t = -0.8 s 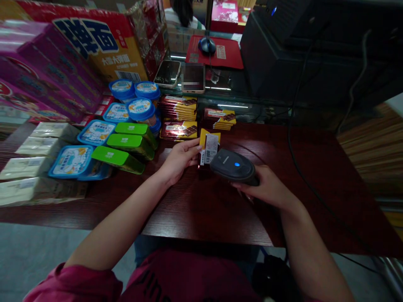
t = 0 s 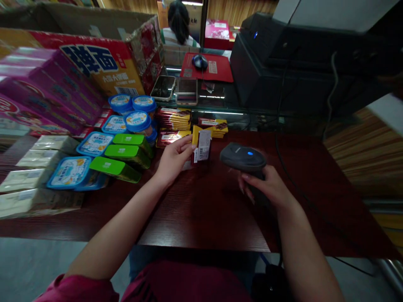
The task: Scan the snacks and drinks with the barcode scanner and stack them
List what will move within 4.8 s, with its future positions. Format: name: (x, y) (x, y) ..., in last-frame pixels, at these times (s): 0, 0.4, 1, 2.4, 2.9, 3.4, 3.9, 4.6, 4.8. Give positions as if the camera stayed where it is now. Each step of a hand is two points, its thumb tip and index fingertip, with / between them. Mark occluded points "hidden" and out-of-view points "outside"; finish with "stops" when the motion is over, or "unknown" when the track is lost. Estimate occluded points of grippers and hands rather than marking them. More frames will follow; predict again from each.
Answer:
black handheld barcode scanner: (248, 167) (255, 160) (255, 160) (233, 168) (228, 170) (236, 167) (244, 164) stops
red and yellow snack packet: (201, 144) (218, 123) (215, 121) (213, 122) (213, 122) (213, 122) hidden hidden hidden
red and yellow snack packet: (172, 137) (172, 137) (172, 137) (201, 152) (201, 153) (200, 137) (214, 121) stops
left hand: (199, 144)/(200, 134) (213, 133)/(225, 126) (214, 131)/(223, 123) (192, 152)/(195, 146) (193, 153)/(197, 151) (192, 144)/(192, 136) (204, 132)/(217, 125) (207, 136)/(218, 121) (195, 146)/(206, 134)
right hand: (235, 175)/(240, 180) (243, 165)/(244, 167) (242, 165)/(244, 167) (222, 181)/(229, 181) (219, 185)/(226, 184) (225, 177)/(231, 177) (232, 171)/(235, 170) stops

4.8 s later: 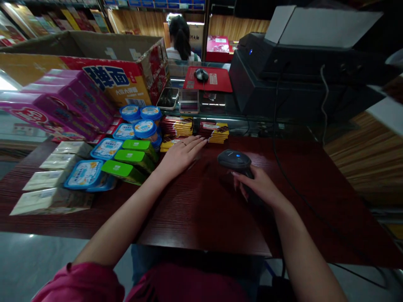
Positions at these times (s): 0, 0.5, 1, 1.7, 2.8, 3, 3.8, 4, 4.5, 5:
black handheld barcode scanner: (240, 168) (236, 168) (242, 169) (232, 173) (245, 165) (249, 165) (257, 162) stops
red and yellow snack packet: (169, 146) (188, 149) (190, 148) (196, 162) (196, 154) (196, 153) (213, 131) (216, 130) (220, 125) (219, 128)
left hand: (197, 151)/(207, 140) (185, 159)/(194, 152) (185, 150)/(185, 144) (190, 160)/(192, 154) (187, 151)/(193, 149) (187, 154)/(192, 149) (210, 135)/(211, 126) (211, 126)/(217, 118) (214, 138)/(227, 120) (216, 140)/(223, 131)
right hand: (229, 173)/(234, 175) (225, 175)/(233, 175) (231, 177)/(236, 182) (225, 185)/(228, 186) (234, 170)/(237, 173) (235, 169)/(240, 172) (245, 162)/(247, 166) stops

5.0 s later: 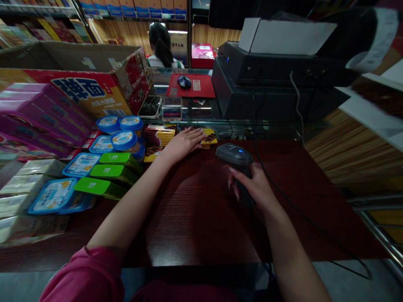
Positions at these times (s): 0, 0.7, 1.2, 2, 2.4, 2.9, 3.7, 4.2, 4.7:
black handheld barcode scanner: (239, 164) (236, 167) (229, 170) (229, 172) (216, 179) (217, 177) (239, 166) (244, 163) (242, 164)
red and yellow snack packet: hidden hidden (164, 153) (181, 165) (181, 171) (181, 174) (191, 142) (201, 130) (200, 131)
left hand: (201, 146)/(207, 136) (195, 146)/(203, 134) (159, 163)/(162, 151) (176, 172)/(176, 162) (177, 172)/(179, 161) (179, 173)/(179, 157) (185, 143)/(188, 140) (203, 129)/(199, 128) (205, 137)/(202, 135)
right hand: (226, 168)/(228, 170) (225, 169)/(228, 172) (218, 171)/(221, 175) (220, 179)/(220, 179) (204, 193)/(213, 192) (206, 191)/(213, 191) (227, 169)/(228, 171) (233, 164)/(232, 169) (231, 165)/(231, 170)

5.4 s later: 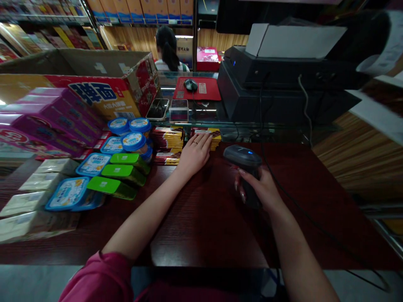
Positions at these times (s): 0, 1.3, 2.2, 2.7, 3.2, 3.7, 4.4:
black handheld barcode scanner: (246, 168) (224, 178) (226, 178) (231, 177) (232, 176) (232, 174) (224, 178)
red and yellow snack packet: (166, 156) (188, 168) (194, 161) (201, 133) (206, 131) stops
red and yellow snack packet: hidden (161, 159) (161, 159) (161, 159) (161, 159) (161, 159) (181, 166)
left hand: (208, 149)/(214, 137) (179, 165)/(182, 165) (185, 170)/(188, 162) (193, 145)/(204, 135) (200, 139)/(205, 134) (193, 152)/(198, 138) (177, 173)/(178, 157)
right hand: (235, 169)/(236, 172) (212, 188)/(221, 194) (214, 188)/(222, 190) (221, 185)/(224, 187) (221, 183)/(224, 185) (222, 181)/(224, 182) (214, 185)/(218, 184)

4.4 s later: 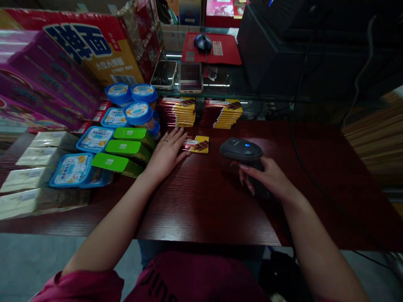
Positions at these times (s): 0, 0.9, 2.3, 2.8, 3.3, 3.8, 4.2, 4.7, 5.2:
black handheld barcode scanner: (247, 159) (237, 163) (241, 167) (242, 162) (243, 161) (249, 159) (244, 162) (238, 166) (242, 165)
red and yellow snack packet: (195, 144) (207, 141) (225, 137) (222, 136) stops
red and yellow snack packet: (178, 102) (178, 102) (178, 102) (178, 102) (182, 104) (197, 122) (200, 140) (205, 143) (207, 144)
left hand: (188, 152)/(189, 134) (201, 151)/(207, 143) (209, 144)/(215, 137) (182, 116)/(186, 104) (177, 115)/(183, 105) (187, 124)/(190, 109) (195, 136)/(197, 128) (199, 140)/(200, 134) (203, 143)/(203, 135)
right hand: (235, 167)/(237, 166) (225, 176)/(232, 176) (230, 182)/(237, 181) (233, 173)/(236, 174) (234, 170)/(233, 170) (238, 166)/(239, 167) (231, 175)/(237, 175) (229, 183)/(235, 183) (229, 180)/(236, 181)

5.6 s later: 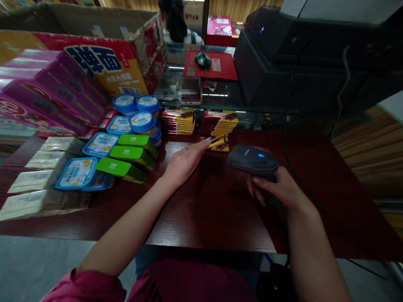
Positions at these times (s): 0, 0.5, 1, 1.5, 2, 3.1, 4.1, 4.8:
black handheld barcode scanner: (258, 167) (245, 168) (237, 169) (247, 171) (251, 176) (243, 174) (246, 172) (254, 170)
red and yellow snack packet: (178, 113) (178, 113) (178, 113) (185, 118) (202, 154) (209, 152) (217, 143) (216, 141)
red and yellow snack packet: hidden hidden hidden hidden (180, 115) (180, 115) (180, 115) (185, 123)
left hand: (202, 153)/(213, 142) (209, 154)/(221, 147) (187, 131)/(197, 117) (180, 126)/(185, 115) (198, 152)/(197, 147) (204, 153)/(203, 149) (214, 153)/(221, 143) (183, 130)/(190, 122)
right hand: (247, 178)/(250, 184) (233, 179)/(238, 179) (230, 178)/(230, 178) (240, 171)/(236, 174) (244, 184)/(240, 185) (233, 188)/(241, 191) (236, 185)/(243, 186) (244, 174)/(243, 177)

